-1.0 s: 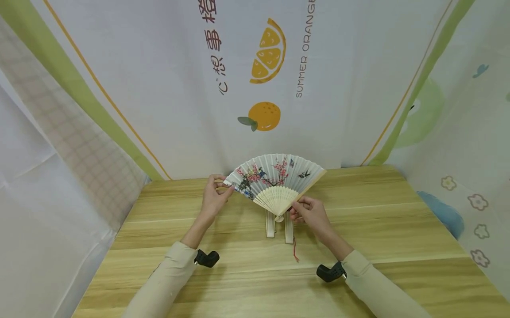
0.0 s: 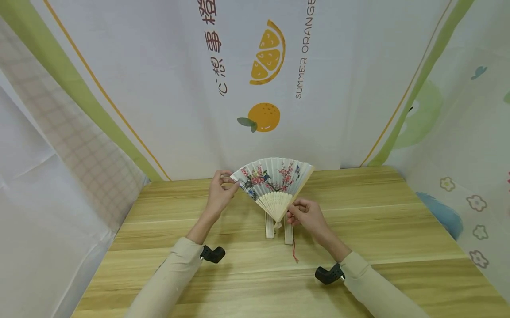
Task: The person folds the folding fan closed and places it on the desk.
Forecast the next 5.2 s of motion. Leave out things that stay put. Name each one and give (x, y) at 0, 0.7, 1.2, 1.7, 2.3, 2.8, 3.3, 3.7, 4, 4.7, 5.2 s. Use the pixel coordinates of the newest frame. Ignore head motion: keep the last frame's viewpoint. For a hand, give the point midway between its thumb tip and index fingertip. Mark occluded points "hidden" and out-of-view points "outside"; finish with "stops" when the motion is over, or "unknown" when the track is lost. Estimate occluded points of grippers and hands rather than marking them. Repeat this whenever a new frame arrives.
white floral folding fan: (273, 189) (272, 191) (271, 193) (271, 195) (271, 196) (270, 199) (268, 199) stops
left hand: (232, 179) (236, 178) (238, 178) (241, 179) (244, 179) (248, 177) (251, 178) stops
right hand: (284, 209) (281, 212) (280, 213) (280, 214) (278, 214) (274, 217) (272, 219) (271, 218) (271, 216) (269, 219) (267, 218)

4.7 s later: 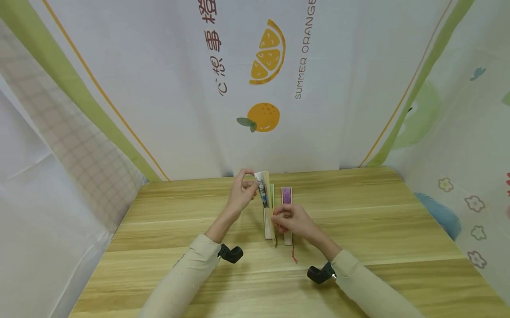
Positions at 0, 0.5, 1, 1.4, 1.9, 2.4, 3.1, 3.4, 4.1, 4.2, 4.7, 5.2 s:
white floral folding fan: (267, 202) (267, 202) (266, 203) (264, 204) (271, 202) (275, 200) (272, 200) (269, 200) (258, 204) (256, 205) (249, 209) (245, 212)
left hand: (253, 179) (253, 180) (253, 180) (253, 182) (264, 201) (267, 202) (264, 202) (261, 202) (250, 210) (249, 211) (242, 214) (238, 217)
right hand: (268, 219) (267, 218) (266, 220) (264, 222) (270, 214) (275, 212) (272, 208) (269, 207) (258, 210) (256, 212) (248, 216) (245, 219)

